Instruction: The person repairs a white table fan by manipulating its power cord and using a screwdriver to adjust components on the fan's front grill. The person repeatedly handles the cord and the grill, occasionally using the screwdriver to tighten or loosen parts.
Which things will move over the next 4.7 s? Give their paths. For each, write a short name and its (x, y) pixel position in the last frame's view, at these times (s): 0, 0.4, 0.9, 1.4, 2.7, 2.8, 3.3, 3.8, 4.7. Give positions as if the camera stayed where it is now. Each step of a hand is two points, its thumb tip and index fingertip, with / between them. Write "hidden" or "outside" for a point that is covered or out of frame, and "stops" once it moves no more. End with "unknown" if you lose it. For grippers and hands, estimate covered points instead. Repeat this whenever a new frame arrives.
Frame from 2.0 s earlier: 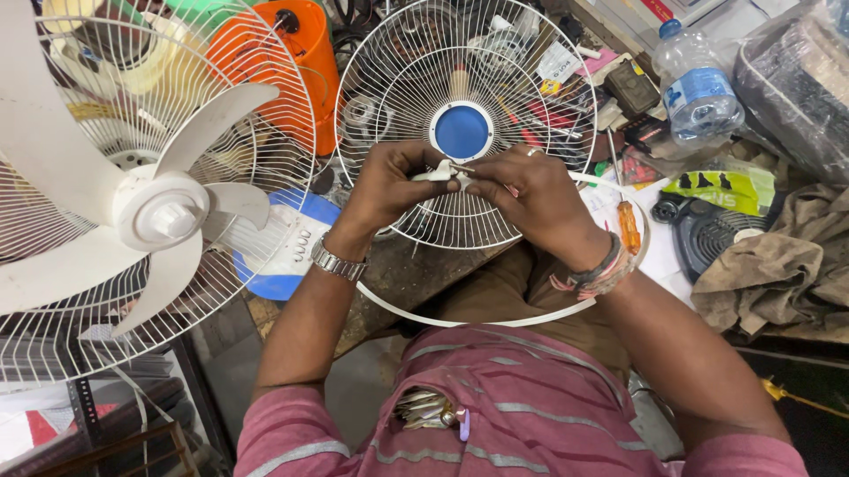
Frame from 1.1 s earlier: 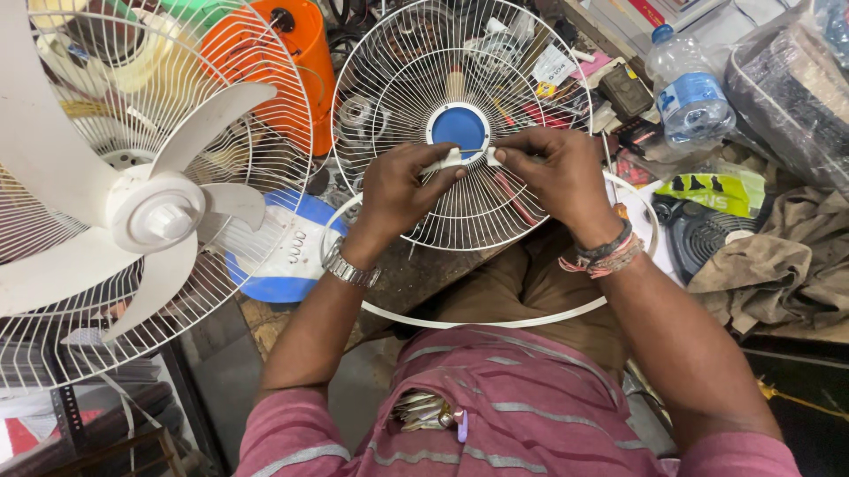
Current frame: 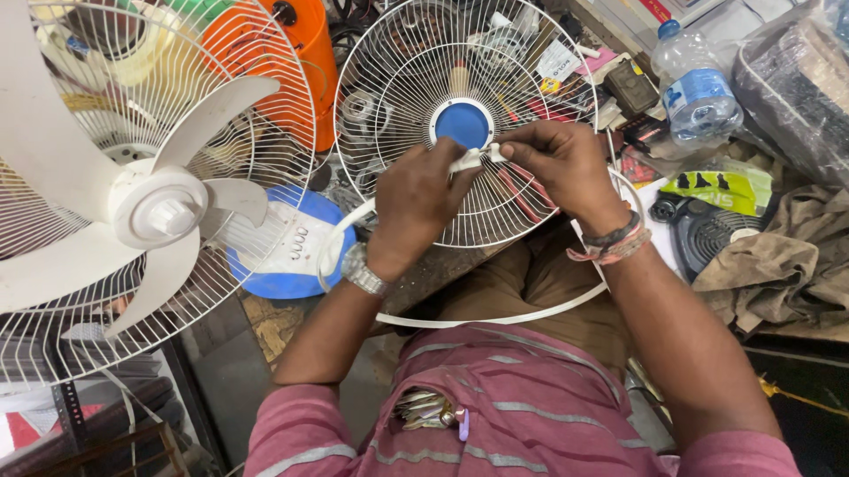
left hand: (479, 171)/(460, 151) (484, 165)/(464, 155) (507, 153)/(490, 128) (497, 150)/(491, 134) (500, 180)/(488, 159) (498, 176)/(486, 158) (477, 172)/(474, 151) (484, 141)/(454, 149) (475, 139)/(455, 157)
right hand: (504, 151)/(500, 140) (512, 147)/(505, 137) (520, 142)/(516, 128) (522, 135)/(521, 119) (521, 158)/(519, 155) (522, 156)/(520, 156) (529, 148)/(530, 145) (583, 130)/(584, 130) (586, 92)/(588, 89)

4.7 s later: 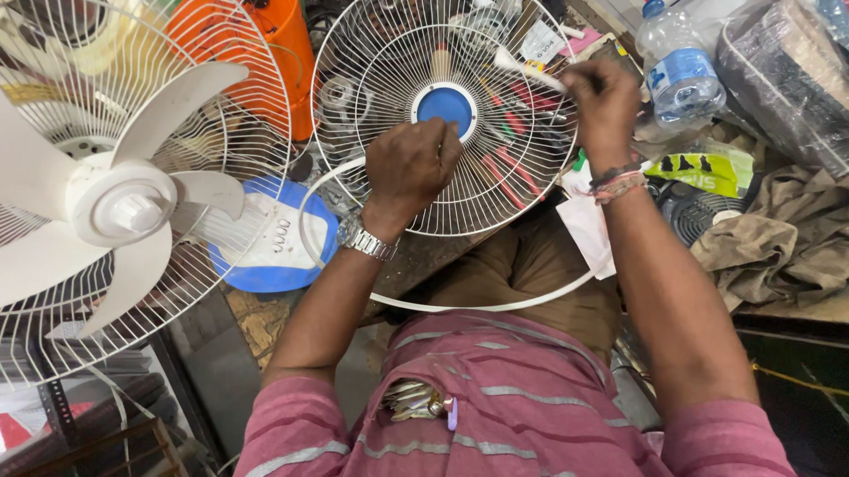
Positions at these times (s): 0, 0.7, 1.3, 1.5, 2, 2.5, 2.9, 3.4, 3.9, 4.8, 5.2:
left hand: (457, 126)/(437, 145) (465, 171)/(463, 151) (460, 162)/(454, 156) (452, 168)/(451, 155) (450, 191)/(449, 182) (462, 184)/(459, 182) (464, 182)/(460, 179) (464, 183)/(461, 178) (461, 182)/(460, 177) (444, 180)/(445, 158) (430, 163)/(430, 147)
right hand: (571, 76)/(573, 73) (648, 57)/(647, 61) (478, 167)/(479, 157) (480, 175)/(480, 167) (499, 183)/(489, 169) (493, 191)/(484, 178) (497, 190)/(484, 177) (489, 171)/(499, 186) (488, 177)/(490, 184) (486, 178)/(481, 170) (556, 68)/(557, 59)

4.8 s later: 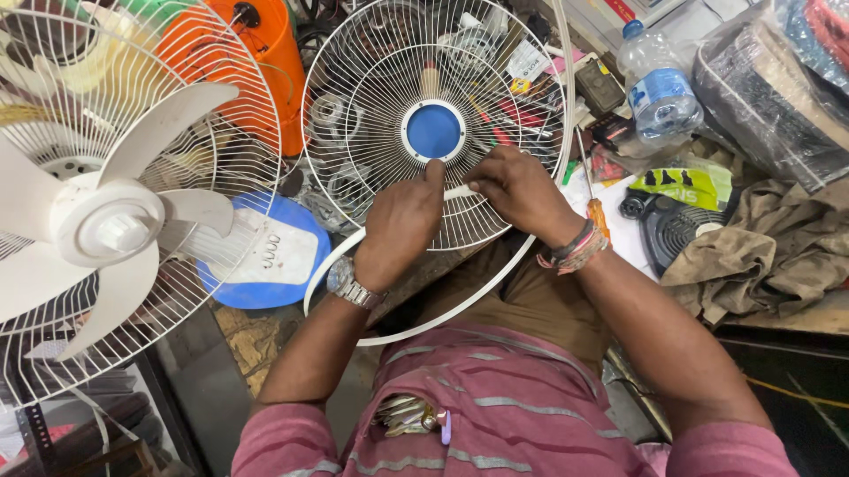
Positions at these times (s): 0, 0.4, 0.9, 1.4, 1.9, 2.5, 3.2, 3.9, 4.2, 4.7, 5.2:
white plastic fan guard ring: (458, 310) (455, 310) (448, 316) (458, 317) (457, 321) (463, 318) (470, 314) stops
left hand: (433, 190)/(434, 169) (419, 174)/(419, 159) (351, 129)/(348, 121) (374, 145)/(369, 134) (389, 140)/(386, 135) (394, 145)/(392, 141) (398, 164)/(396, 167) (401, 163)/(405, 156) (400, 159)/(400, 158) stops
right hand: (475, 189)/(469, 180) (540, 81)/(541, 73) (555, 162)/(552, 153) (567, 194)/(557, 185) (570, 200)/(561, 192) (575, 199)/(564, 190) (590, 205)/(571, 200) (599, 199)/(583, 190) (601, 200)/(583, 192) (603, 199)/(583, 191) (610, 199)/(587, 194)

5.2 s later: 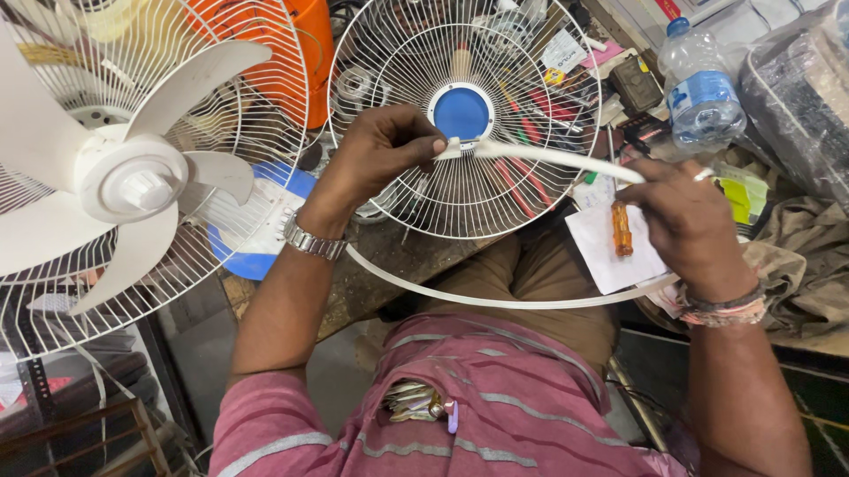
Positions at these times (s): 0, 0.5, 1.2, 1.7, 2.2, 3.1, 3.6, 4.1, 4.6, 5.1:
left hand: (441, 144)/(439, 144) (443, 144)/(438, 144) (456, 149)/(480, 134) (469, 156)/(483, 152) (473, 161)/(490, 154) (473, 158)/(488, 152) (475, 162)/(491, 156) (471, 165)/(485, 158) (466, 157)/(480, 151) (465, 164)/(479, 157)
right hand: (652, 201)/(629, 194) (654, 202)/(632, 193) (638, 198)/(619, 190) (512, 155)/(515, 144) (510, 162)/(514, 148) (514, 154)/(517, 145) (510, 166)/(512, 145) (503, 163)/(511, 155) (499, 154)/(507, 148) (500, 166)/(500, 155)

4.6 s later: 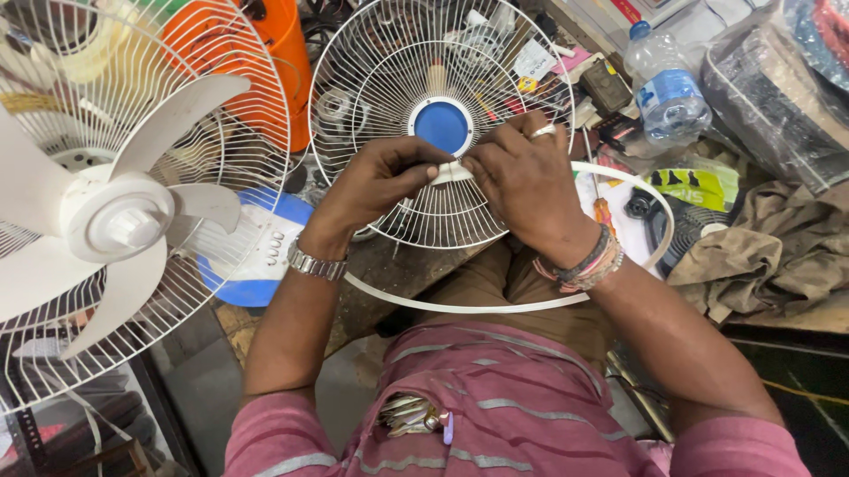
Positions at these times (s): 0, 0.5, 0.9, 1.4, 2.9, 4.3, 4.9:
left hand: (438, 171)/(450, 164) (437, 178)/(450, 170) (437, 181)/(450, 173) (437, 181)/(451, 174) (437, 184)/(450, 174) (437, 182)/(449, 175) (431, 187)/(446, 172)
right hand: (467, 166)/(475, 160) (469, 178)/(469, 167) (465, 179)/(470, 169) (471, 182)/(470, 172) (471, 184)/(469, 171) (483, 185)/(463, 161) (491, 195)/(476, 163)

